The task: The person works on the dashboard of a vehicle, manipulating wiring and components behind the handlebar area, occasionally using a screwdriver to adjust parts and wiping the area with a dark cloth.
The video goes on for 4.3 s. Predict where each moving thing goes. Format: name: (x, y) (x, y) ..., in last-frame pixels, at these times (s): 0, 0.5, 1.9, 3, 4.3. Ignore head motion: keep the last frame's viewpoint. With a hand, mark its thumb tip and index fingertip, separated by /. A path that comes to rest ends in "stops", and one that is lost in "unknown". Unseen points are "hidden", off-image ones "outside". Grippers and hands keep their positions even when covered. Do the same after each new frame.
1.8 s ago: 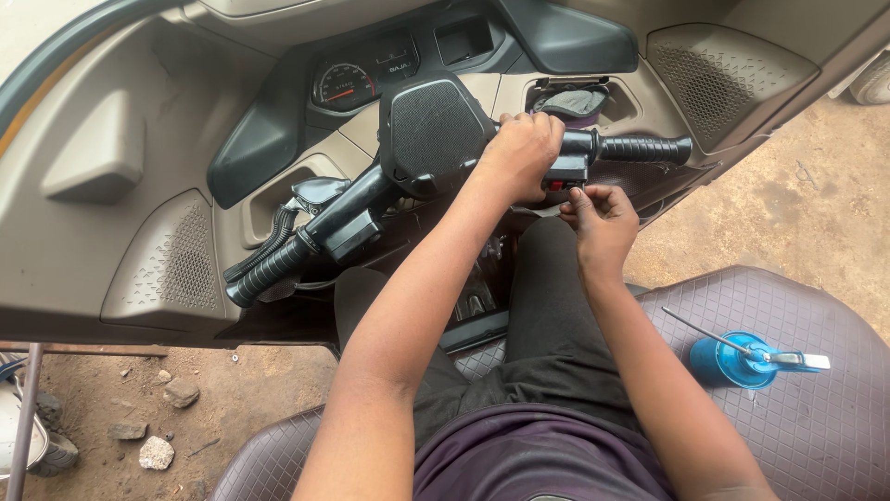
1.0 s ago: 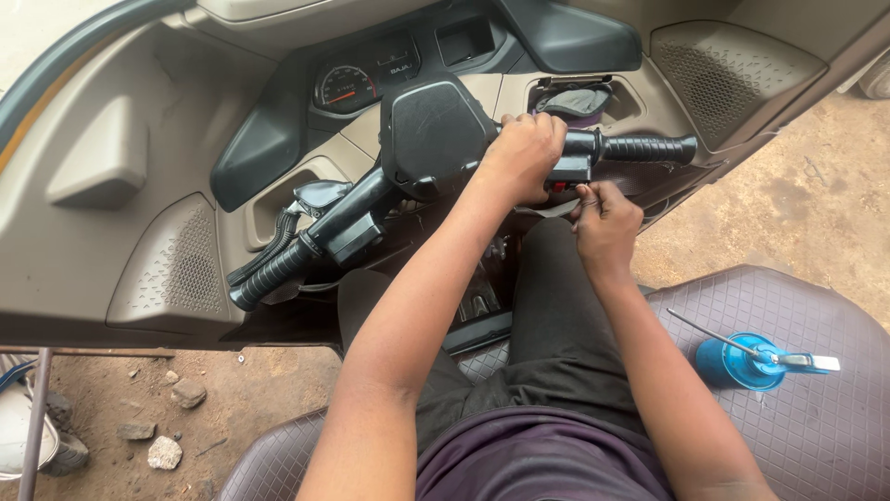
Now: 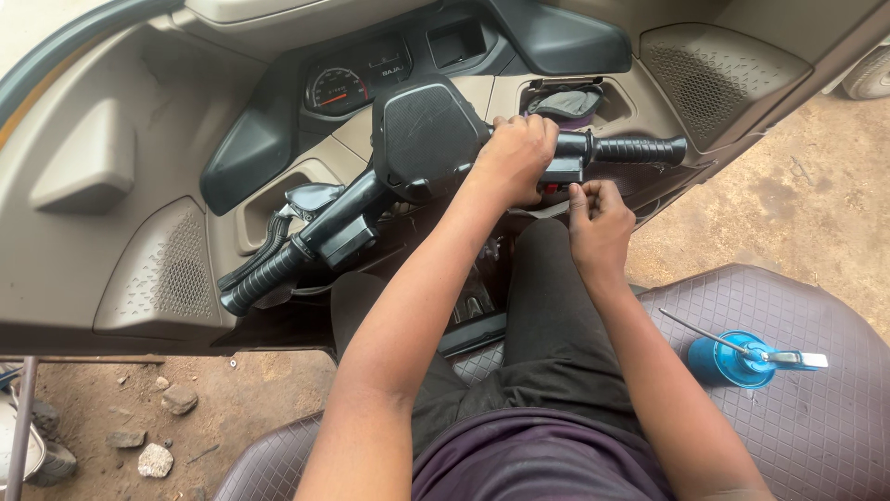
left hand: (531, 187)/(540, 133) (529, 188)/(539, 129) (511, 202)/(549, 114) (437, 129)/(435, 85) (436, 134)/(435, 92)
right hand: (579, 183)/(579, 194) (577, 189)/(577, 199) (570, 192)/(572, 203) (468, 83)/(469, 70) (468, 78)/(470, 71)

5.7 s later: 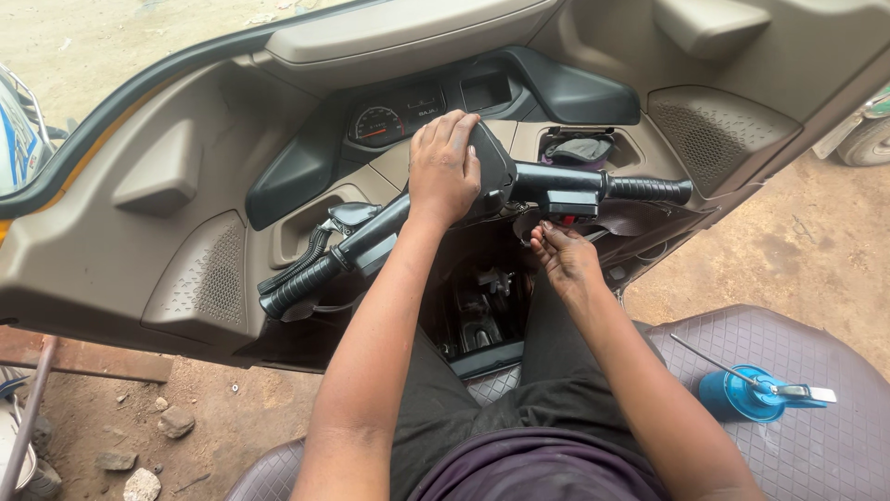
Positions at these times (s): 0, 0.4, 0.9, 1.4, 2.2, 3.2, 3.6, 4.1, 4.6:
left hand: (470, 151)/(473, 116) (540, 240)/(535, 233) (543, 234)/(539, 233) (537, 224)/(536, 233) (535, 159)/(532, 150) (549, 219)/(545, 153) (556, 209)/(535, 161) (559, 207)/(539, 151) (558, 205)/(537, 153)

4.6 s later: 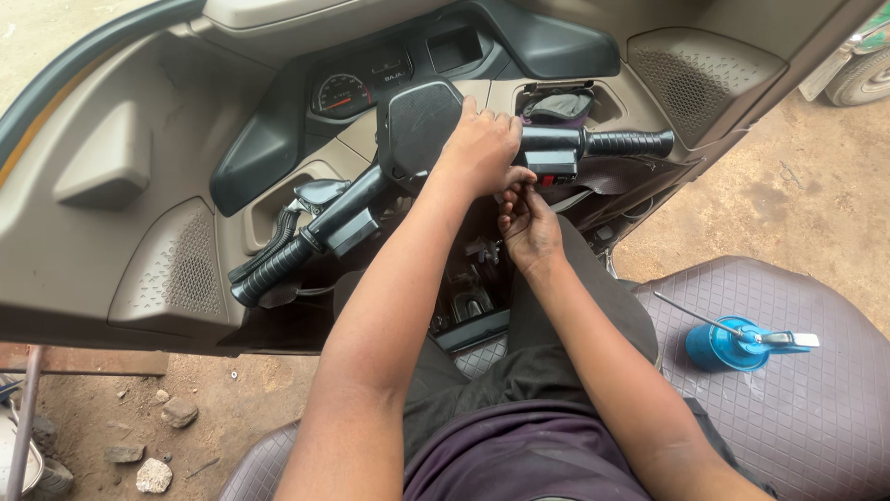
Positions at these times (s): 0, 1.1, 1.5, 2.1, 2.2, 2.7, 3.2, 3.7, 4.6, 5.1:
right hand: (530, 184)/(517, 186) (530, 178)/(526, 182) (535, 178)/(525, 178) (534, 176)/(529, 179) (534, 177)/(525, 180) (535, 174)/(529, 176) (532, 178)/(526, 180) (535, 176)/(531, 182) (533, 176)/(527, 176) (534, 174)/(531, 174)

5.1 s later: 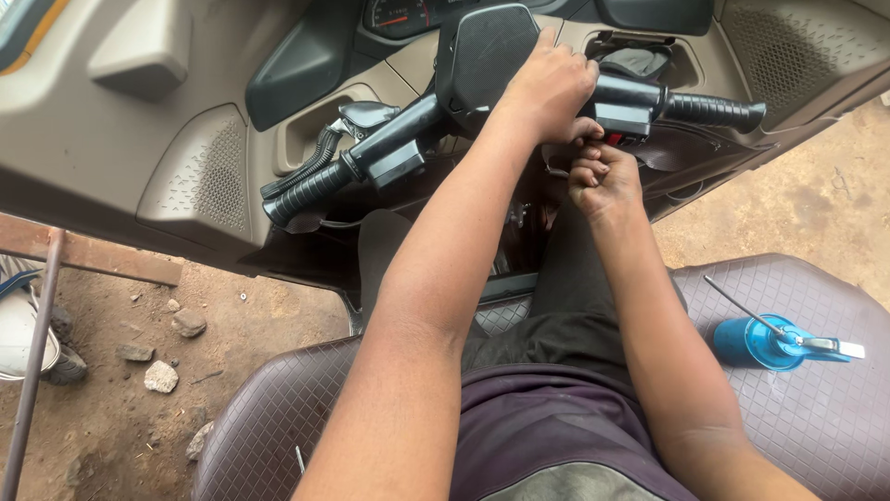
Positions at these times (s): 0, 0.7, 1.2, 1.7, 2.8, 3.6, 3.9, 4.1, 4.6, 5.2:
right hand: (591, 140)/(589, 140) (595, 136)/(593, 137) (592, 140)/(586, 142) (592, 136)/(588, 139) (587, 142)/(592, 139) (623, 141)/(631, 146) (632, 144)/(623, 153) (643, 142)/(634, 148) (633, 139)/(626, 149) (637, 144)/(626, 152)

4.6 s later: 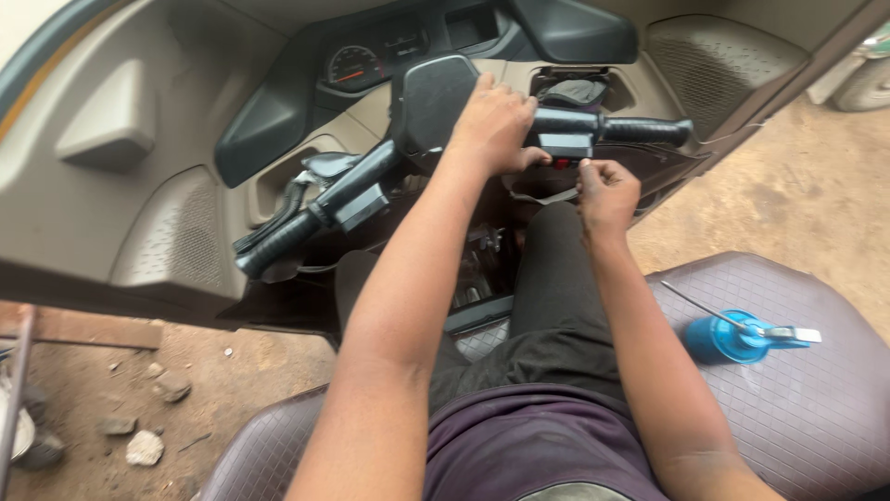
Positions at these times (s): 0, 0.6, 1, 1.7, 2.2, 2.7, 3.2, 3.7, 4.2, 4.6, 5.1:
left hand: (548, 165)/(521, 116) (542, 164)/(514, 118) (542, 164)/(513, 119) (542, 164)/(512, 117) (543, 166)/(510, 121) (541, 166)/(510, 122) (543, 165)/(513, 122) (543, 165)/(512, 120) (546, 164)/(515, 118) (548, 163)/(519, 116) (549, 138)/(530, 92)
right hand: (584, 159)/(579, 169) (589, 163)/(580, 172) (581, 161)/(584, 173) (577, 164)/(583, 168) (582, 161)/(588, 169) (581, 162)/(583, 169) (580, 158)/(576, 165) (587, 163)/(582, 172) (582, 160)/(577, 169) (591, 160)/(579, 169) (783, 240)/(822, 227)

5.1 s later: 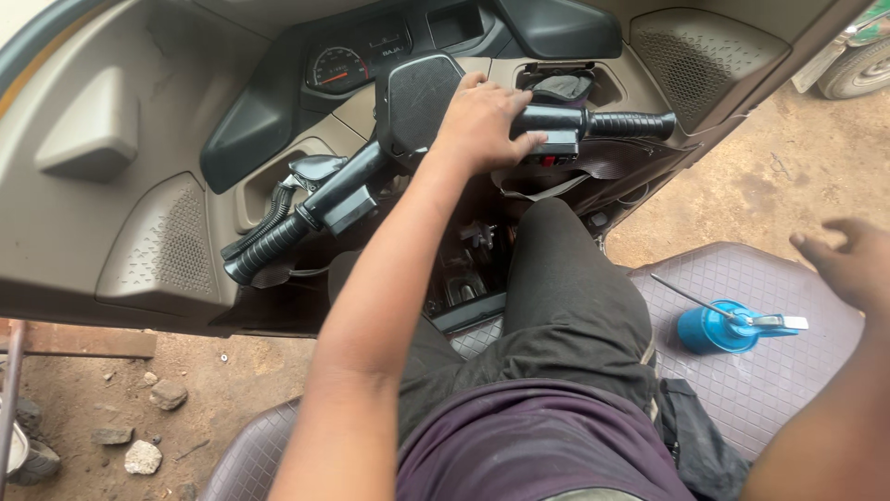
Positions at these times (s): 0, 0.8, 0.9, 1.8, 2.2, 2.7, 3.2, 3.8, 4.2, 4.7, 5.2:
green-handled screwdriver: hidden outside (312, 485) (541, 204) (580, 220) (580, 221) (589, 230) (580, 232) (584, 235) (589, 236) (581, 232)
left hand: (545, 140)/(526, 94) outside unknown
right hand: (776, 241)/(814, 227) (593, 260)/(598, 234) (591, 263)/(596, 237) (536, 250)/(547, 207) (569, 252)/(587, 212) (571, 249)/(585, 210) (603, 240)/(582, 240) (603, 265)/(579, 271) (605, 268)/(584, 268) (602, 256)/(586, 260) (593, 269)/(577, 269)

